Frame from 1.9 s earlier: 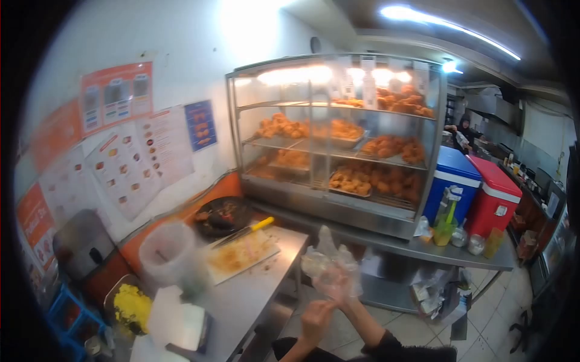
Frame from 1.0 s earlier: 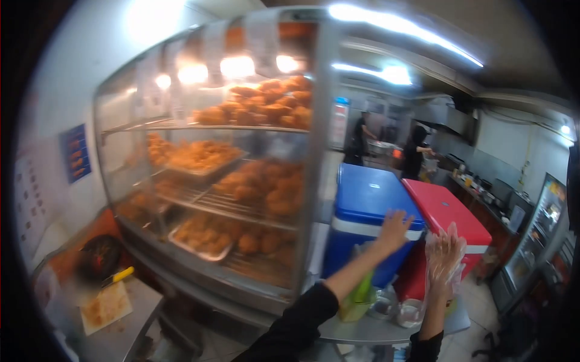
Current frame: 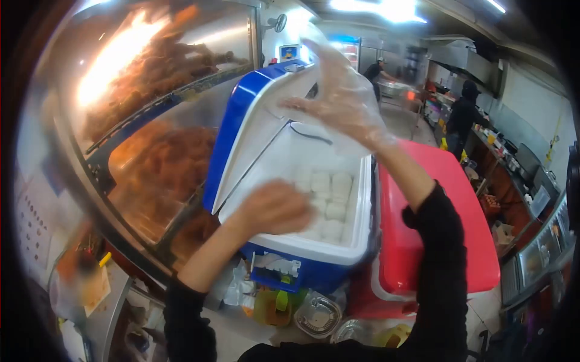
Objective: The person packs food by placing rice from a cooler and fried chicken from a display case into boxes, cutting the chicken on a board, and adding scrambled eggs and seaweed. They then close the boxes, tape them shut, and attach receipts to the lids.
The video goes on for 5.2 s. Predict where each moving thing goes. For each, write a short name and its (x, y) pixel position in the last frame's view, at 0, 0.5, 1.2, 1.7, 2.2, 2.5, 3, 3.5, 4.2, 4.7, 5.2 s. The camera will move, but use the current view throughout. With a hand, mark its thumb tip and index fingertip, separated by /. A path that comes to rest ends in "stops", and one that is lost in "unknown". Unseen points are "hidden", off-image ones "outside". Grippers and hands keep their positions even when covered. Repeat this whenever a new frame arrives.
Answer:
blue cooler lid: (263, 127) (256, 125) (242, 135) (256, 125) (259, 140) (259, 144) (283, 157) hidden hidden hidden (317, 188)
white wrapped rice ball: hidden (294, 223) (312, 239) (317, 229) (323, 216) (326, 208) outside outside hidden hidden hidden
white wrapped rice ball: hidden hidden hidden hidden hidden (336, 187) (145, 337) (92, 361) (86, 357) hidden hidden
left hand: (302, 205)/(309, 207) (306, 232)/(315, 219) (317, 243)/(324, 238) (319, 247)/(328, 238) (323, 241)/(331, 230) (336, 207)/(337, 190) (153, 352)/(169, 335) outside/(103, 361) unknown
right hand: (289, 105)/(313, 43) (308, 122)/(318, 56) (315, 133)/(314, 68) (315, 125)/(310, 57) (304, 113)/(296, 43) (288, 111)/(280, 36) (338, 161)/(310, 104) (102, 338)/(99, 336) (86, 354)/(83, 348) (81, 351)/(74, 338) (76, 338)/(82, 326)

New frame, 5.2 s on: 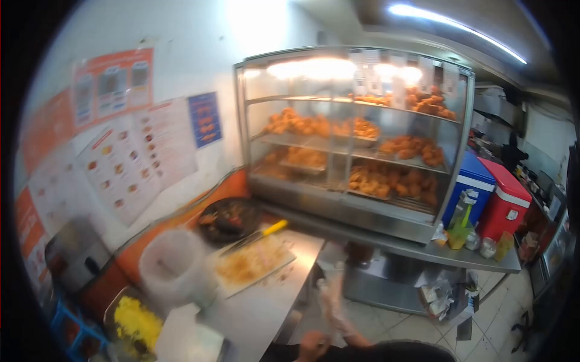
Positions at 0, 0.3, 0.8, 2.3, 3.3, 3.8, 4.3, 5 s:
sliding glass display door: (399, 140) (399, 140) (403, 134) hidden (331, 101) (329, 102) (332, 99) (351, 104)
left hand: (331, 338)/(326, 337) (397, 292)/(393, 291) (388, 181)/(389, 171) unknown
right hand: (327, 294)/(340, 272) (419, 234)/(418, 228) (436, 180)/(446, 176) (424, 103)/(426, 97) (452, 100)/(454, 97) (425, 101)/(422, 98) (423, 111)/(424, 105) (440, 117)/(440, 108)

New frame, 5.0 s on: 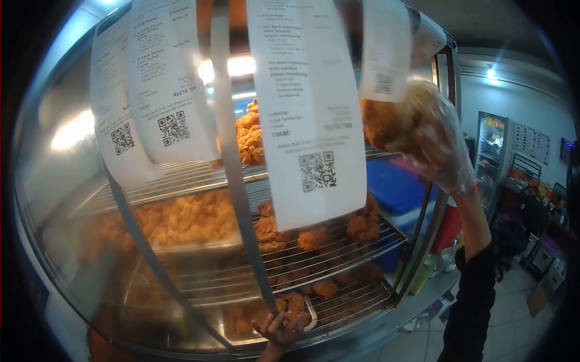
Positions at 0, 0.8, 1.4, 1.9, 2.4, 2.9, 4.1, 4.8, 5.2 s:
sliding glass display door: (159, 186) (308, 212) (282, 295) stops
fried chicken cutlet: (381, 125) (420, 255) outside hidden hidden hidden hidden hidden hidden
fried chicken cutlet: (405, 113) (421, 227) outside outside outside stops
left hand: (299, 318)/(296, 316) (390, 301)/(392, 296) unknown
right hand: (409, 153)/(413, 132) (451, 240)/(434, 234) outside unknown

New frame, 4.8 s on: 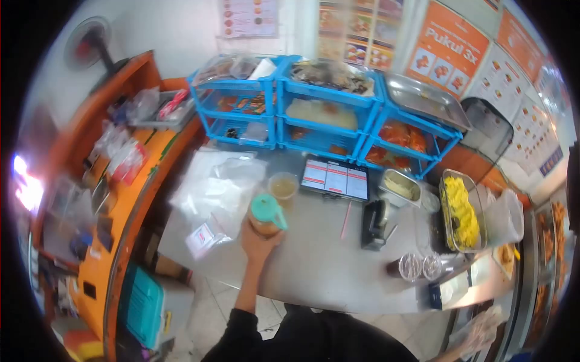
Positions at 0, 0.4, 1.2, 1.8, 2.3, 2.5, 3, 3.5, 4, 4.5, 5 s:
fried chicken cutlet: (506, 255) (506, 255) (506, 255) (514, 257) (520, 254) stops
sauce bottle with teal cap: (266, 215) (313, 197) (314, 206) stops
yellow-handled knife: (510, 246) (510, 246) (510, 246) (510, 246) (510, 246) (508, 244) (517, 251) (508, 254) (514, 257) (509, 257) (510, 261)
left hand: (281, 229)/(254, 215) (325, 215)/(297, 196) (462, 360)/(466, 358) (508, 271)/(508, 270) (512, 254)/(511, 253) (516, 246)/(514, 244) (525, 236)/(528, 228) (511, 237)/(511, 230) (514, 241)/(512, 234) (510, 242)/(508, 236) (509, 246)/(506, 242)

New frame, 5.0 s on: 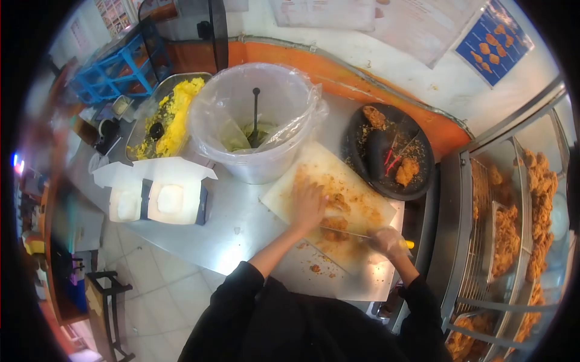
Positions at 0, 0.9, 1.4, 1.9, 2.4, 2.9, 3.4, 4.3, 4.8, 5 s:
fried chicken cutlet: (334, 224) (334, 224) (341, 222) (342, 215) (341, 212) (340, 215) (338, 223) (210, 197) (188, 204) (188, 204)
yellow-handled knife: (362, 236) (356, 242) (371, 231) (360, 246) (357, 243) (371, 207) stops
left hand: (325, 195)/(320, 185) (324, 202)/(319, 193) (345, 185)/(343, 174) (338, 194)/(335, 185) (331, 196)/(330, 185) (282, 199)/(288, 194) (222, 245)/(229, 236) (168, 231)/(165, 224) (222, 270)/(221, 259) (282, 292)/(285, 289)
right hand: (368, 237)/(374, 235) (364, 245)/(371, 242) (379, 236)/(385, 236) (370, 251)/(374, 252) (367, 247)/(370, 247) (383, 215)/(389, 217) (334, 241)/(331, 206) (192, 216)/(187, 188) (206, 231)/(235, 190) (307, 252)/(329, 213)

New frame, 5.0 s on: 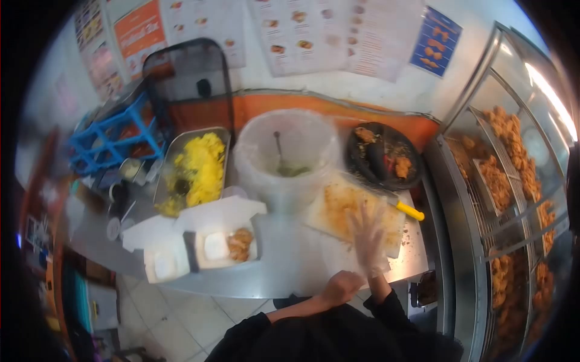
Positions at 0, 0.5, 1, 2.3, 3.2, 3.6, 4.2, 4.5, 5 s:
fried chicken cutlet: (402, 167) (403, 162) (383, 215) (374, 220) stops
yellow-handled knife: (390, 198) (390, 198) (390, 198) (387, 211) (386, 213) (393, 220) (399, 218) (392, 222) (397, 228)
left hand: (358, 280)/(360, 276) (312, 233)/(308, 233) (339, 206)/(336, 204) (360, 198)/(355, 183) (360, 203)/(349, 190) (366, 205)/(354, 192) (369, 205)/(357, 191) (363, 209)/(352, 197) (370, 214)/(358, 201)
right hand: (377, 226)/(376, 199) (402, 168)/(403, 157) (397, 227)/(394, 218) (396, 212)/(396, 210) (396, 210)/(397, 207) (398, 221)/(403, 217) (407, 218)/(407, 214) (402, 221)/(403, 219) (405, 227)/(406, 224)

